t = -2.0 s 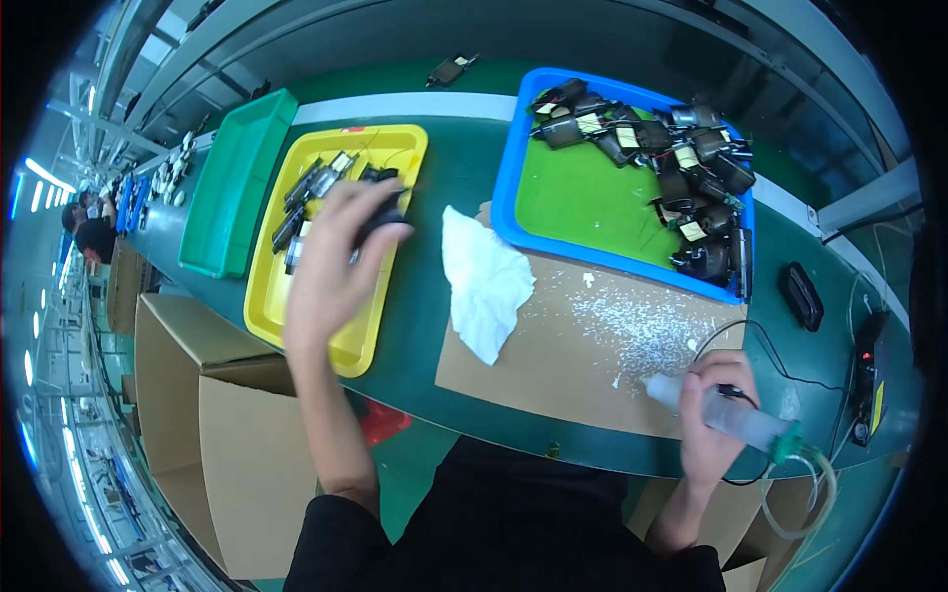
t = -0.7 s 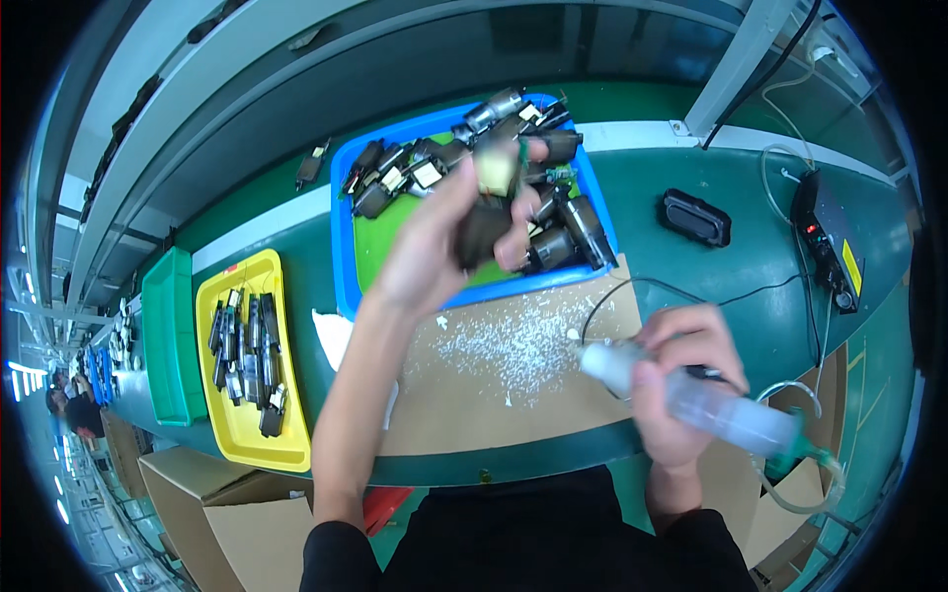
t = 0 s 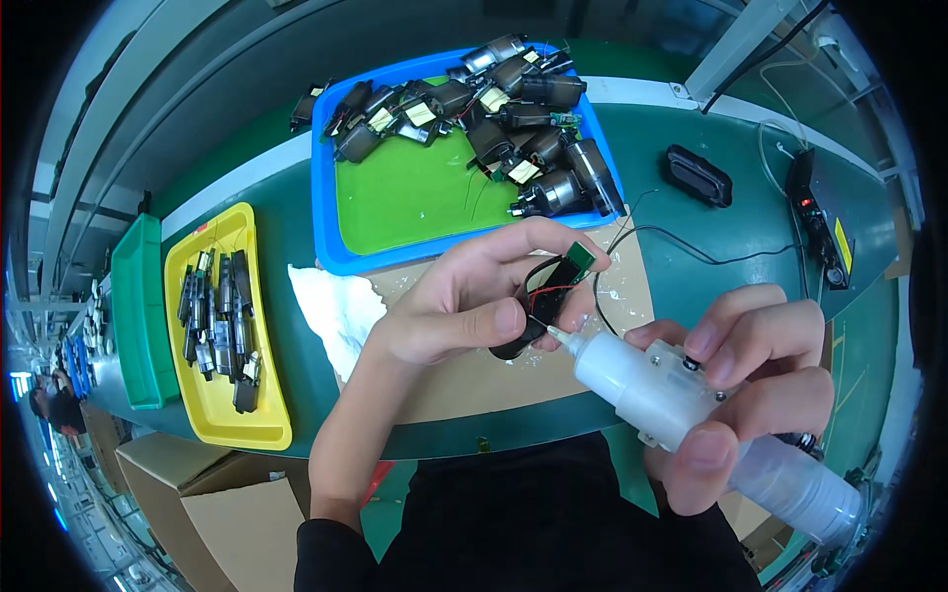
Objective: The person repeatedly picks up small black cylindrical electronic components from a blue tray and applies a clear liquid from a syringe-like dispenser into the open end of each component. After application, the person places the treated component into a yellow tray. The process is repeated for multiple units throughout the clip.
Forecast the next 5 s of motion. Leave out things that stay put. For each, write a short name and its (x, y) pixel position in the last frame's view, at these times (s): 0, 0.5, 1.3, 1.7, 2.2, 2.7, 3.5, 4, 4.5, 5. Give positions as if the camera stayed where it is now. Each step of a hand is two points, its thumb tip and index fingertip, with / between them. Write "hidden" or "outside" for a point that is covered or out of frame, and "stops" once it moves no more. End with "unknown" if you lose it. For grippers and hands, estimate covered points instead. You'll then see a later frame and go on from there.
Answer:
translucent syringe dispenser: (711, 432) (704, 442) (705, 440) (699, 444) (696, 445) (697, 450) (650, 319) (652, 329) (652, 327) (728, 371)
black cylindrical component: (538, 306) (547, 304) (551, 310) (535, 323) (531, 327) (529, 334) (223, 313) hidden hidden hidden
black cylindrical component: (308, 105) (308, 105) hidden hidden hidden hidden hidden (425, 57) (361, 35) (485, 250)
left hand: (521, 321)/(588, 256) (529, 345)/(585, 266) (522, 350)/(580, 281) (515, 360)/(579, 288) (508, 366)/(579, 296) (505, 377)/(580, 301) (236, 323)/(219, 283) (425, 51)/(416, 40) (367, 23)/(363, 25) (427, 202)/(505, 186)
right hand: (673, 454)/(723, 407) (640, 461)/(703, 430) (659, 464)/(715, 428) (658, 472)/(710, 436) (670, 487)/(712, 444) (677, 502)/(714, 450) (597, 298)/(615, 299) (592, 306)/(613, 303) (591, 304)/(612, 302) (677, 332)/(716, 327)

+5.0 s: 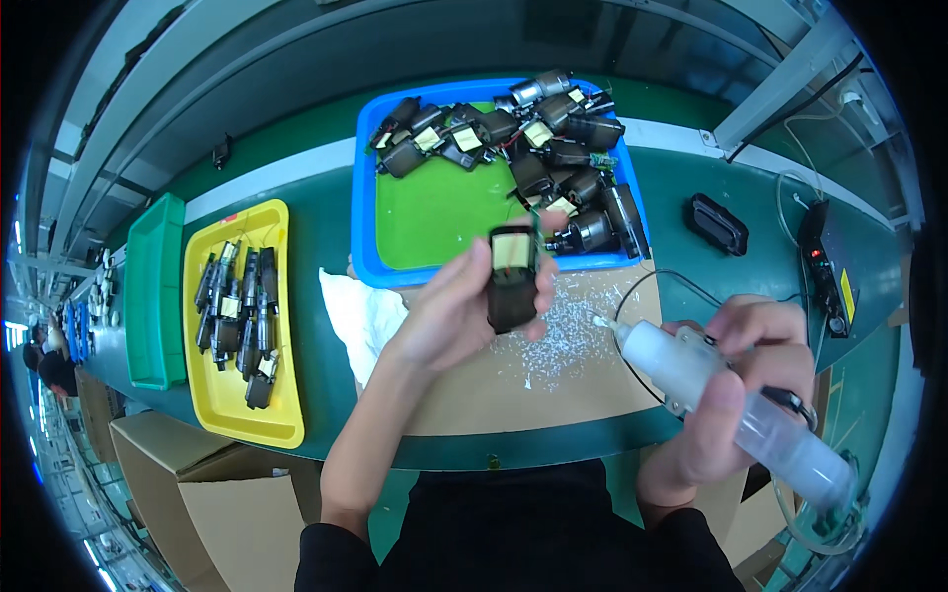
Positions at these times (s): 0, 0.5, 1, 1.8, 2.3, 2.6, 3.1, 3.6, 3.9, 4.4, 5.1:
translucent syringe dispenser: (732, 408) (670, 448) (650, 463) (651, 469) (652, 470) (654, 473) (656, 471) (646, 376) (664, 381) (677, 402) (640, 456)
black cylindrical component: (512, 277) (527, 347) (525, 348) (523, 356) (517, 364) (515, 364) (515, 363) (239, 331) hidden hidden hidden
black cylindrical component: (406, 155) (406, 155) (406, 155) (406, 155) (406, 155) (406, 155) (406, 155) (406, 155) (406, 155) (389, 172) (498, 339)
left hand: (481, 233)/(548, 224) (503, 353)/(571, 314) (515, 383)/(568, 323) (516, 399)/(562, 336) (506, 413)/(561, 342) (505, 411)/(561, 340) (504, 402)/(559, 333) (258, 320)/(247, 286) (378, 183)/(375, 154) (375, 174)/(399, 145) (464, 322)/(543, 299)
right hand: (694, 374)/(725, 372) (646, 474)/(684, 426) (607, 483)/(663, 451) (609, 486)/(663, 460) (615, 504)/(667, 466) (625, 505)/(670, 468) (645, 511)/(680, 467) (595, 353)/(611, 354) (612, 355)/(628, 356) (623, 365)/(644, 367) (611, 479)/(660, 433)

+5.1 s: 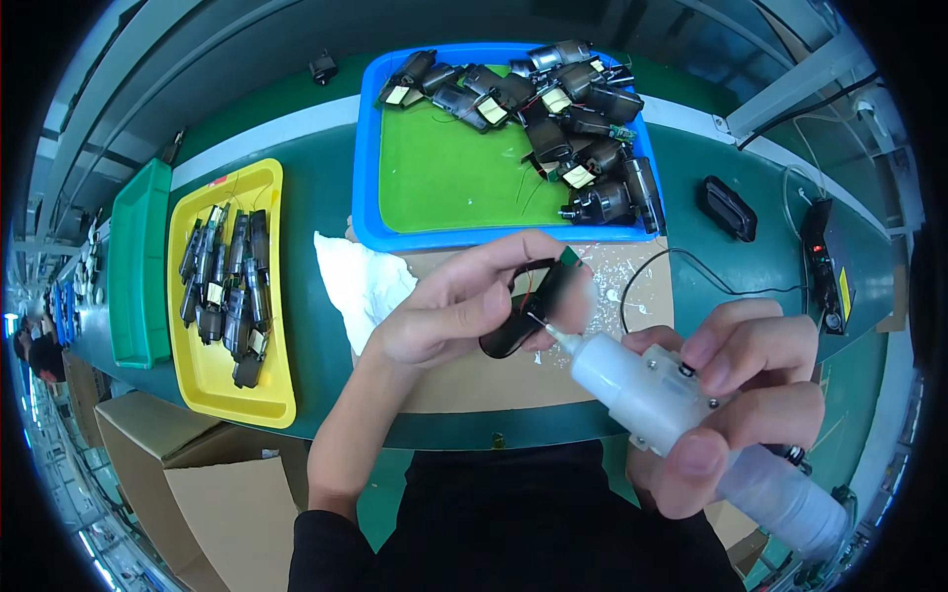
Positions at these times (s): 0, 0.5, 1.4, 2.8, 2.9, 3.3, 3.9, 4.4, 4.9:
translucent syringe dispenser: (702, 435) (676, 442) (673, 458) (672, 469) (676, 475) (650, 367) (660, 396) (696, 376) (716, 387)
black cylindrical component: (526, 308) (540, 317) (542, 329) (522, 341) (513, 332) (200, 295) hidden hidden hidden
left hand: (500, 285)/(571, 267) (516, 332)/(573, 291) (517, 361)/(575, 305) (506, 381)/(572, 316) (503, 372)/(563, 304) (235, 276)/(215, 238) (459, 27)/(439, 16) (528, 59)/(515, 35) (531, 85)/(516, 41)
right hand: (680, 461)/(716, 411) (632, 465)/(687, 426) (619, 489)/(688, 447) (656, 507)/(699, 455) (693, 523)/(713, 469) (603, 339)/(622, 342) (614, 361)/(634, 361) (645, 335)/(666, 339) (670, 343)/(688, 350)

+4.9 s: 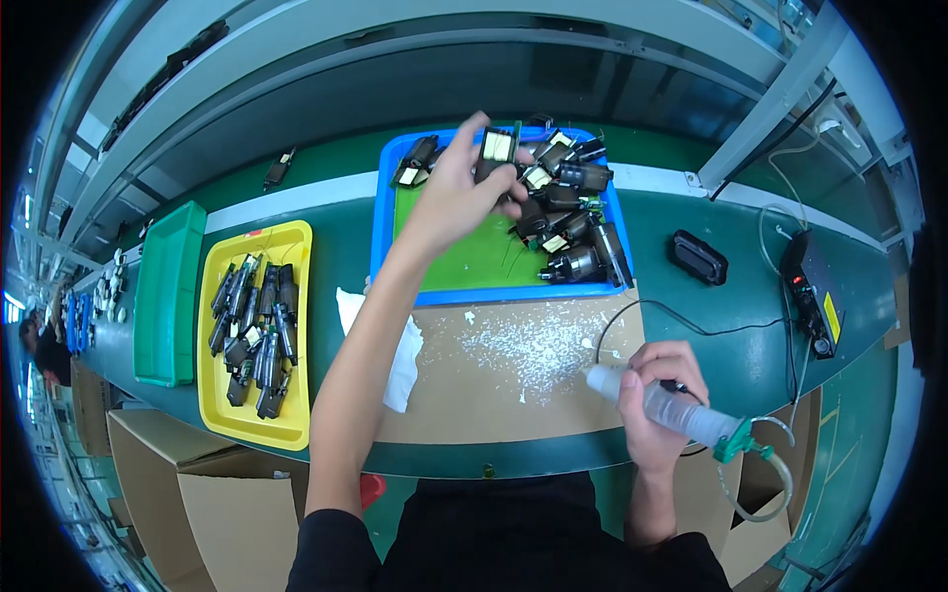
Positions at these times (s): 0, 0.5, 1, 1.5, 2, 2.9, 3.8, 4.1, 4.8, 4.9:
translucent syringe dispenser: (670, 408) (644, 435) (618, 437) (603, 452) (603, 450) (606, 448) (635, 400) (628, 394) stops
black cylindrical component: (496, 160) (499, 326) (495, 343) (496, 352) (499, 355) (495, 360) (356, 324) (224, 345) hidden hidden
black cylindrical component: (279, 167) (279, 167) (279, 167) (279, 167) (279, 167) (279, 167) (279, 167) (279, 167) (381, 109) (438, 96)
left hand: (506, 170)/(496, 130) (474, 305)/(542, 285) (474, 341)/(543, 310) (475, 357)/(531, 326) (472, 364)/(535, 332) (467, 371)/(536, 339) (351, 315)/(367, 286) (217, 320)/(213, 299) (390, 122)/(385, 113) (444, 121)/(433, 120)
right hand: (624, 374)/(641, 379) (590, 404)/(631, 394) (560, 410)/(602, 402) (552, 444)/(598, 426) (556, 450)/(603, 431) (569, 456)/(615, 430) (592, 378)/(618, 379) (582, 376)/(597, 376) stops

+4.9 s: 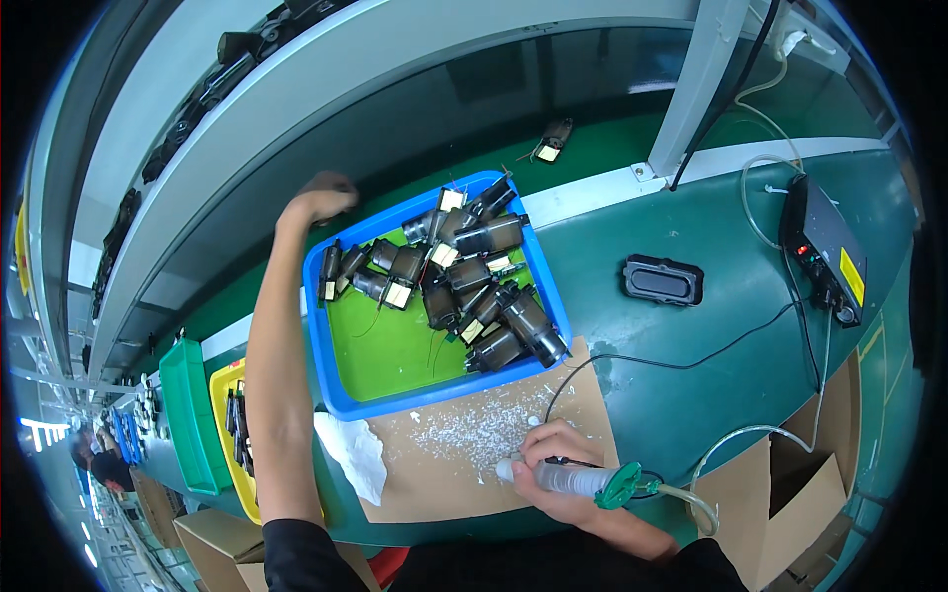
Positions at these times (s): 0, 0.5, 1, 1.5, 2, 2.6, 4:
translucent syringe dispenser: (569, 478) (570, 476) (565, 479) (529, 527) outside (325, 584) outside
black cylindrical component: (332, 189) (341, 246) (359, 326) stops
black cylindrical component: (554, 141) (569, 124) (375, 271) (341, 348) (329, 421) (335, 444) (333, 461)
left hand: (355, 204)/(349, 202) (582, 134)/(553, 116) (382, 279)/(348, 250) (304, 369)/(338, 348) (244, 444)/(333, 365) (263, 490)/(331, 419) (259, 504)/(328, 434)
right hand: (517, 468)/(530, 465) (518, 465)/(531, 463) (516, 467)/(529, 467) (463, 470)/(483, 486) outside outside outside

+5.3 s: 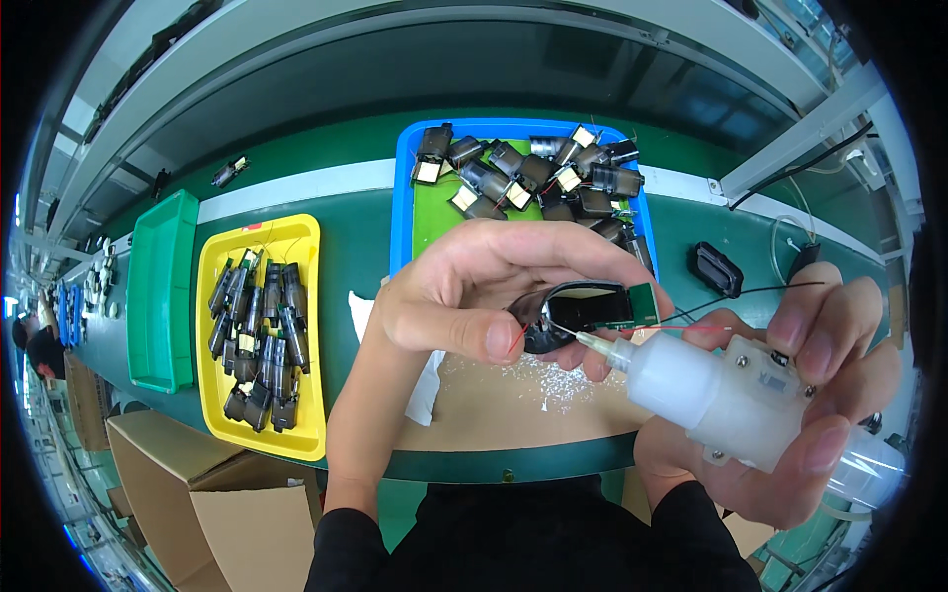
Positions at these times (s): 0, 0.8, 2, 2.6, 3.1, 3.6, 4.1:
translucent syringe dispenser: (752, 413) (615, 363) (830, 358) (796, 380) (784, 392) (775, 393) (751, 417)
black cylindrical component: (477, 206) (477, 206) (509, 138) (586, 224) (605, 264) (609, 262) (592, 272)
black cylindrical component: (570, 314) (264, 293) hidden hidden hidden hidden hidden
left hand: (485, 377)/(635, 277) (292, 278)/(283, 248) (459, 97)/(537, 86) (569, 155)/(643, 171) (578, 237)/(640, 229) (578, 262)/(639, 229) (583, 306)/(636, 230)
right hand: (825, 438)/(823, 375) (566, 357)/(586, 357) (868, 353)/(851, 344) (849, 417)/(833, 397) (834, 451)/(817, 414) (822, 457)/(811, 413) (784, 508)/(787, 432)

